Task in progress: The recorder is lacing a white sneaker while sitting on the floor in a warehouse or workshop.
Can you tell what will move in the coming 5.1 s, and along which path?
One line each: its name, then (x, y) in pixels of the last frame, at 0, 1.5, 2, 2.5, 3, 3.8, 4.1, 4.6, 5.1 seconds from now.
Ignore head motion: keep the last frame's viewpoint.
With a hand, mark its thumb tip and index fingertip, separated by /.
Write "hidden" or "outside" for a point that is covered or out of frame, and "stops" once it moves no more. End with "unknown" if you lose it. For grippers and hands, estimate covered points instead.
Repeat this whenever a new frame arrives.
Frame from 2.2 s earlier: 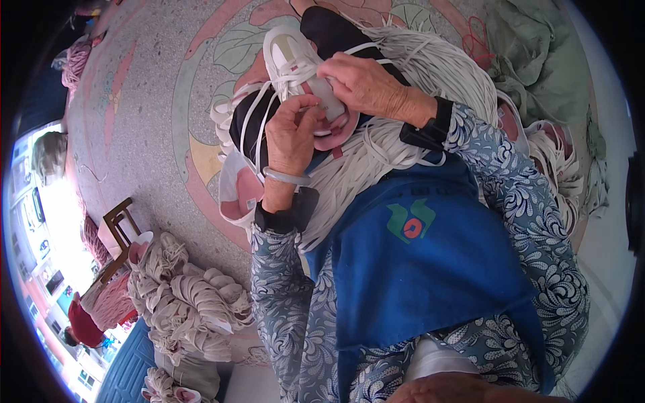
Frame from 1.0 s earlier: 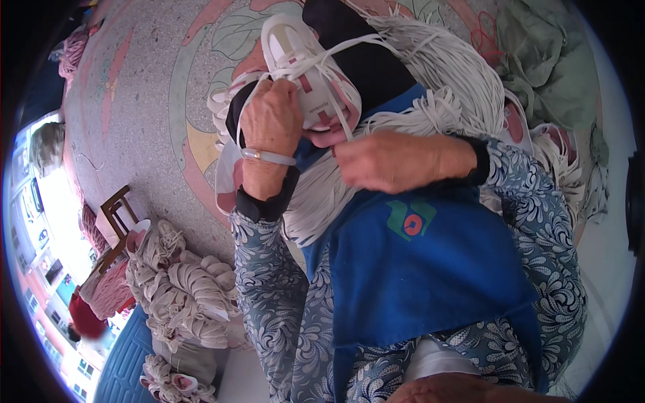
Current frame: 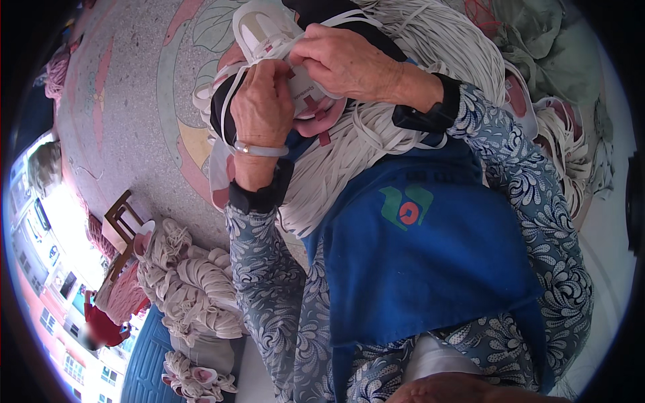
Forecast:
white shoelace: (274, 52) (276, 52) (274, 51) (263, 68) (247, 89) (271, 65) (266, 70) (281, 53) (284, 54)
left hand: (284, 73)/(283, 69) (285, 98)/(286, 97) (299, 151)/(308, 166) (276, 203)/(312, 222) (445, 306)/(430, 298) (151, 286)/(153, 284) (147, 291)/(148, 287) (179, 196)/(175, 185) (264, 83)/(260, 80)
right hand: (308, 63)/(301, 60) (341, 88)/(346, 72) (340, 142)/(342, 150) (370, 246)/(383, 230) (310, 100)/(296, 124) outside unknown

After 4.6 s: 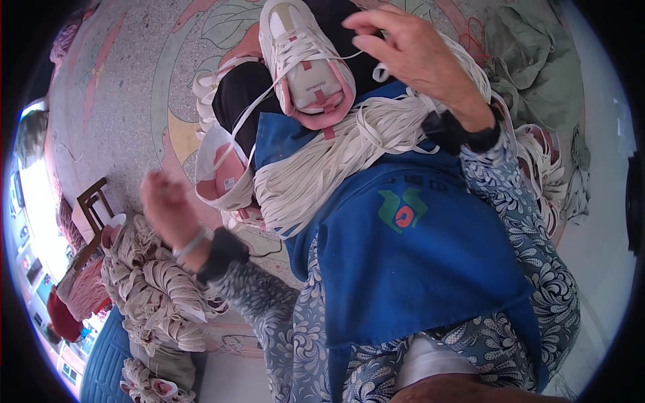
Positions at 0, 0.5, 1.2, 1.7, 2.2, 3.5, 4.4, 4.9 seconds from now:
left hand: (161, 182)/(159, 171) (271, 80)/(267, 78) (255, 94)/(251, 93) (243, 84)/(240, 86) (236, 81)/(232, 83) (252, 95)/(253, 90) (270, 95)/(270, 98) (276, 82)/(274, 85)
right hand: (360, 36)/(356, 32) (310, 53)/(315, 45) (325, 52)/(335, 47) (332, 65)/(337, 51) (338, 52)/(329, 47) (411, 29)/(415, 29) (327, 33)/(322, 27) (318, 67)/(327, 57)

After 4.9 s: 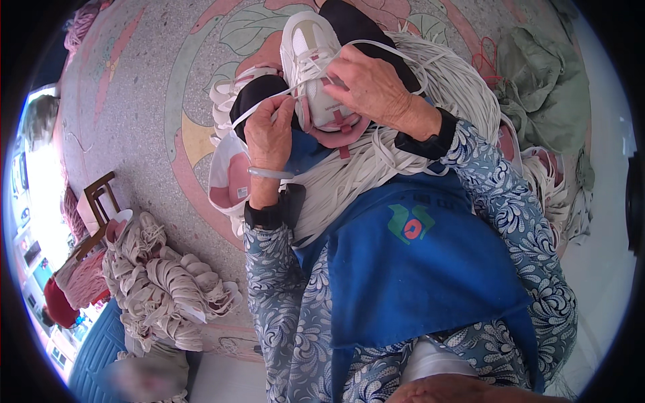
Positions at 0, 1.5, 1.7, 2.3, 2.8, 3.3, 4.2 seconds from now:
left hand: (290, 98)/(288, 100) (290, 88)/(287, 89) (296, 91)/(289, 93) (292, 93)/(288, 89) (299, 105)/(294, 90) (296, 101)/(299, 89) (298, 100)/(297, 97)
right hand: (332, 86)/(340, 77) (378, 85)/(377, 82) (379, 88)/(379, 83) (354, 74)/(358, 72) (353, 74)/(358, 77) (350, 70)/(357, 71) (347, 71)/(355, 71)

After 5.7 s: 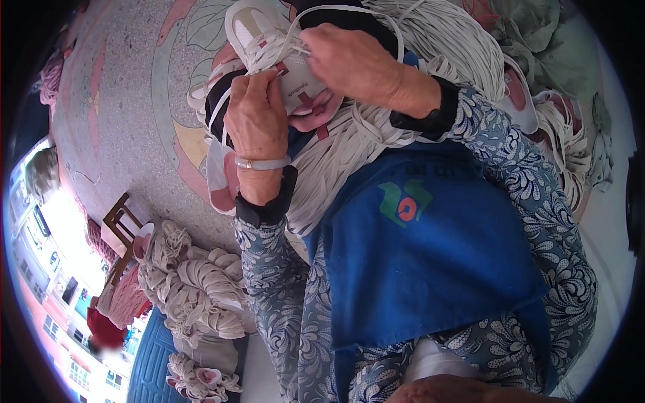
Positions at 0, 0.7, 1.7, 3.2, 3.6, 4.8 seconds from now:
left hand: (278, 76)/(275, 73) (270, 76)/(268, 74) (276, 69)/(269, 69) (307, 73)/(304, 68) (324, 88)/(309, 63) (375, 131)/(376, 128)
right hand: (318, 62)/(314, 48) (316, 68)/(302, 53) (367, 221)/(370, 214) (337, 17)/(341, 21) outside (315, 51)/(313, 45)

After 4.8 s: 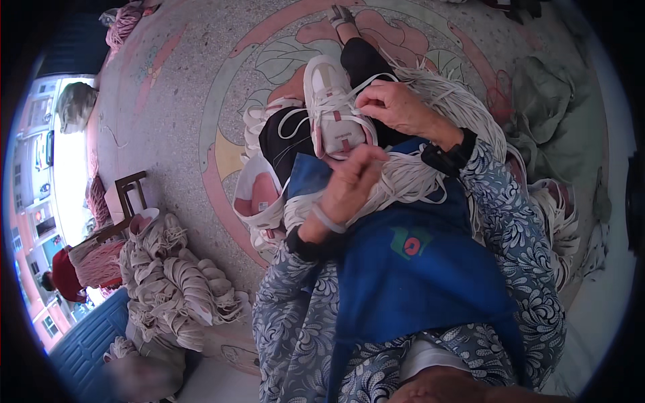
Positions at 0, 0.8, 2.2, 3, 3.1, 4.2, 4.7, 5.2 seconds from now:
white and pink sneaker: (336, 111) (343, 116) (341, 106) (341, 94) (341, 95) (337, 102) stops
white shoelace: (334, 102) (335, 102) (337, 93) (346, 91) (347, 92) (336, 102) (335, 101) (332, 90)
left hand: (391, 179)/(392, 177) (333, 116)/(325, 116) (341, 115)/(339, 103) (319, 113)/(318, 123) (312, 106)/(313, 121) (146, 251)/(147, 246) (184, 161)/(192, 152) (300, 136)/(309, 127)
right hand: (364, 109)/(363, 104) (350, 111)/(355, 110) (355, 108)/(350, 100) (341, 154)/(337, 139) (339, 158)/(335, 141) (424, 94)/(432, 97) (355, 121)/(352, 93) (366, 118)/(361, 103)

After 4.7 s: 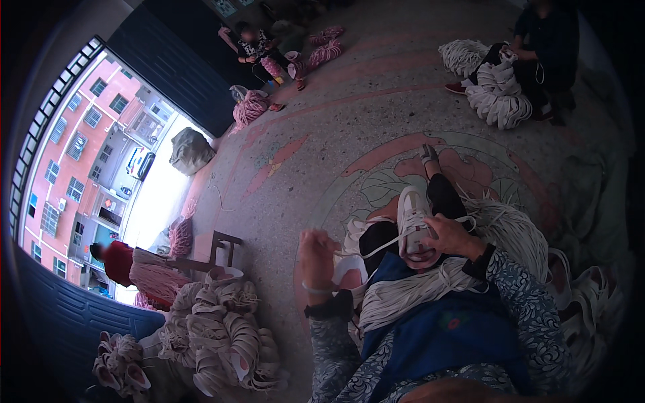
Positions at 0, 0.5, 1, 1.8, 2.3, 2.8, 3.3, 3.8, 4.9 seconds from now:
left hand: (310, 235)/(318, 231) (387, 248)/(394, 243) (398, 249)/(397, 249) (390, 244)/(391, 242) (396, 242)/(394, 242) (403, 229)/(397, 227) (413, 231)/(412, 228) (410, 238)/(409, 233) (413, 244)/(416, 241)
right hand: (427, 241)/(427, 221) (435, 240)/(433, 230) (442, 250)/(443, 238) (464, 221)/(463, 217) (438, 230)/(438, 226) (422, 233)/(420, 228) (436, 222)/(435, 217) (435, 228)/(442, 231) (446, 232)/(442, 225)

